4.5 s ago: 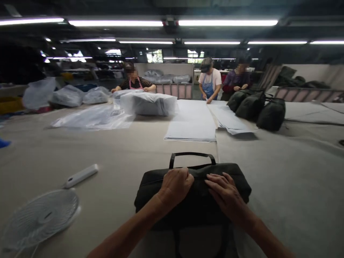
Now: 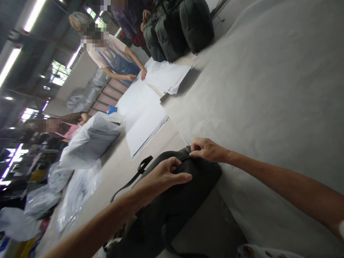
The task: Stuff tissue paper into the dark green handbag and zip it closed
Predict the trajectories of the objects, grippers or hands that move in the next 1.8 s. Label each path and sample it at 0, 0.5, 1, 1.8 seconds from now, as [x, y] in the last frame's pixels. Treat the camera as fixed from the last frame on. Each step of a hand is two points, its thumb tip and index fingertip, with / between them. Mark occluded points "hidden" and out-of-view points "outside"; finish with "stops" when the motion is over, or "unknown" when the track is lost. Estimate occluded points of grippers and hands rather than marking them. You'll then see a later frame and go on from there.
dark green handbag: [164, 204] [164, 201] [158, 207] [167, 212]
left hand: [193, 175]/[181, 171] [188, 179]/[177, 178] [147, 180]/[152, 167] [190, 171]/[185, 169]
right hand: [191, 155]/[194, 153] [191, 158]/[195, 157] [184, 160]/[195, 162] [186, 166]/[203, 165]

